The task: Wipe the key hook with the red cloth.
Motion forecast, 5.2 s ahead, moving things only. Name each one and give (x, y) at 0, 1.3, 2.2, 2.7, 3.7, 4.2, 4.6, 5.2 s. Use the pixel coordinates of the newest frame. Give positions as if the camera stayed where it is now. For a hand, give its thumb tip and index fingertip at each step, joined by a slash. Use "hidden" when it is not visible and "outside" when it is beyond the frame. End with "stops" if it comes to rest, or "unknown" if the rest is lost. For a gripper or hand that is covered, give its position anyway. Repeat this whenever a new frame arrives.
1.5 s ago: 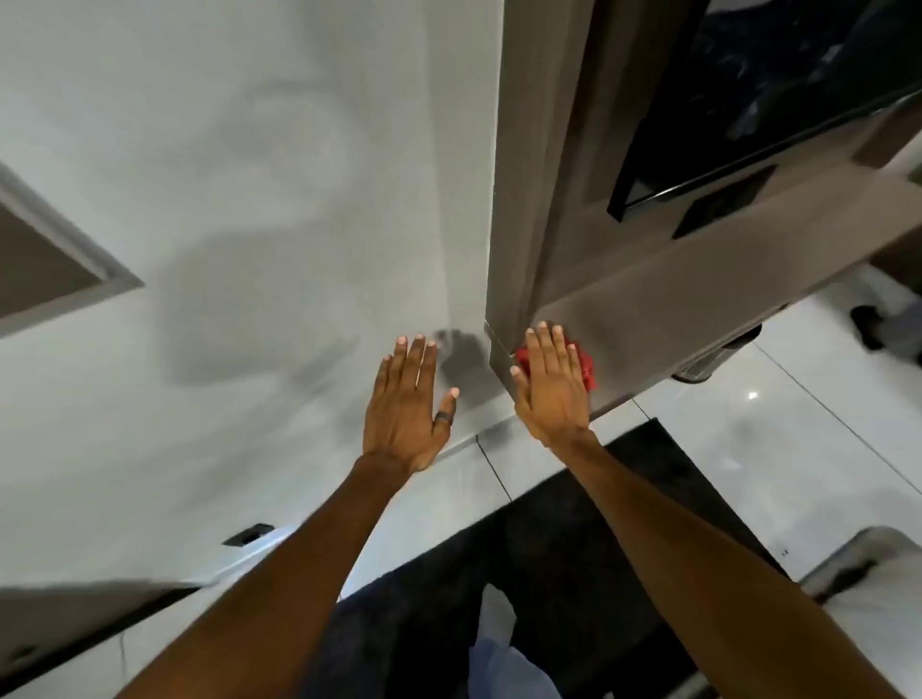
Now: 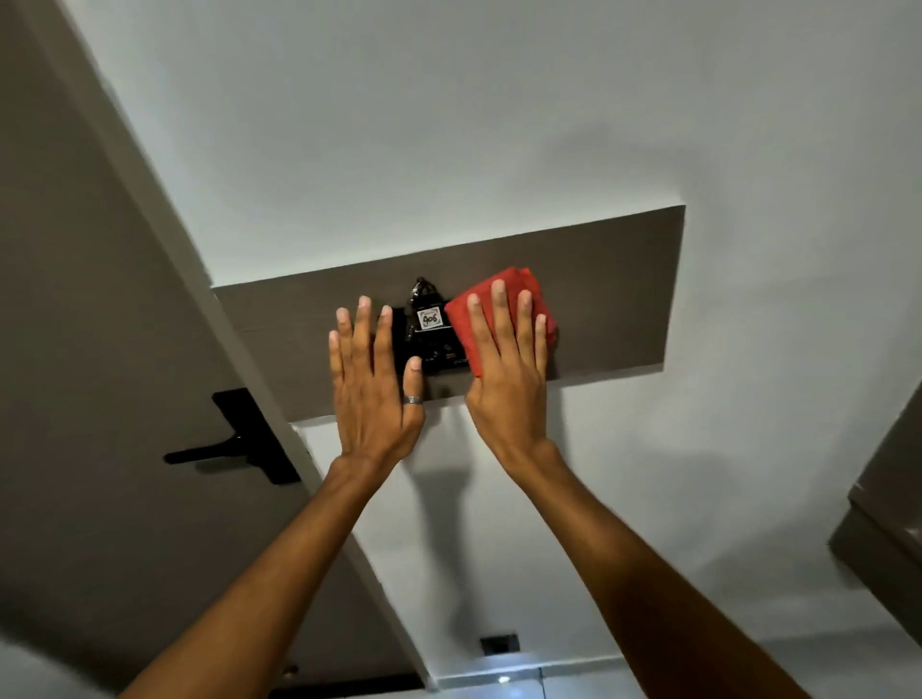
red cloth: (501, 320) (497, 315) (500, 342) (494, 323) (493, 313) (489, 313) (512, 349) (447, 341)
left hand: (409, 355)/(378, 308) (384, 334)/(355, 291) (378, 325)/(346, 284) stops
right hand: (493, 367)/(489, 291) (464, 324)/(468, 286) (473, 347)/(477, 313) (469, 329)/(468, 295) (460, 310)/(472, 275) (457, 328)/(458, 288) (499, 359)/(501, 331) (418, 351)/(425, 314)

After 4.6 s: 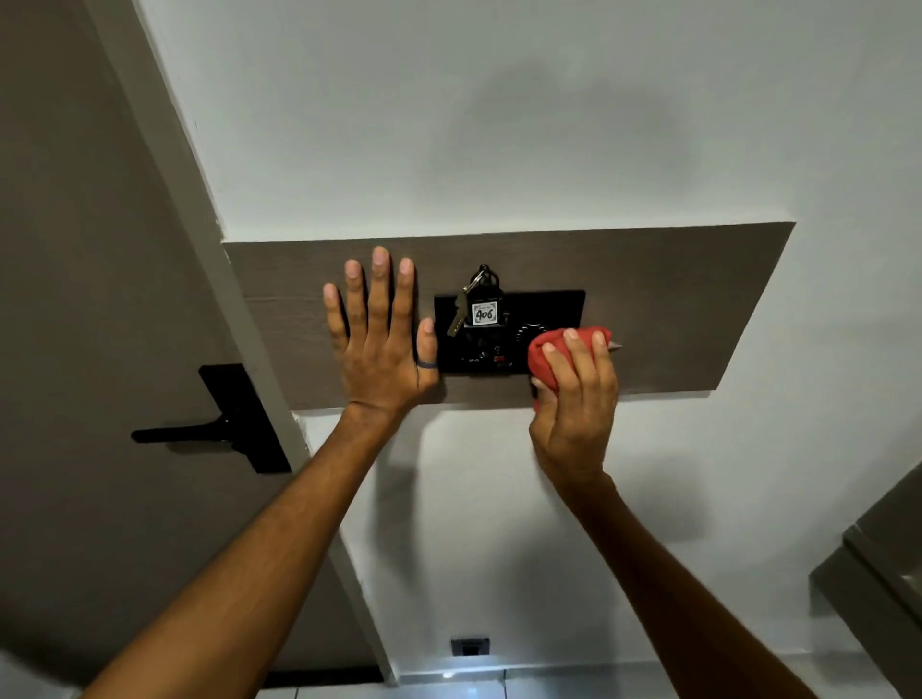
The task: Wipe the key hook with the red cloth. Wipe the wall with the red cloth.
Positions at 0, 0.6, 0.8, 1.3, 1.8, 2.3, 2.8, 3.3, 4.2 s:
red cloth: (568, 359) (500, 341) (496, 342) (479, 351) (506, 340) (510, 350) (561, 322) (584, 310) outside
left hand: (420, 313)/(393, 258) (415, 319)/(392, 266) (416, 323)/(394, 270) (417, 323)/(396, 268) (413, 321)/(390, 267) (413, 324)/(390, 270) (416, 322)/(395, 267) (413, 323)/(395, 267) (871, 561)/(830, 505)
right hand: (549, 367)/(560, 337) (464, 350)/(479, 307) (457, 360)/(465, 317) (433, 361)/(445, 318) (466, 351)/(474, 305) (479, 366)/(490, 325) (529, 319)/(551, 276) (549, 309)/(566, 272) outside

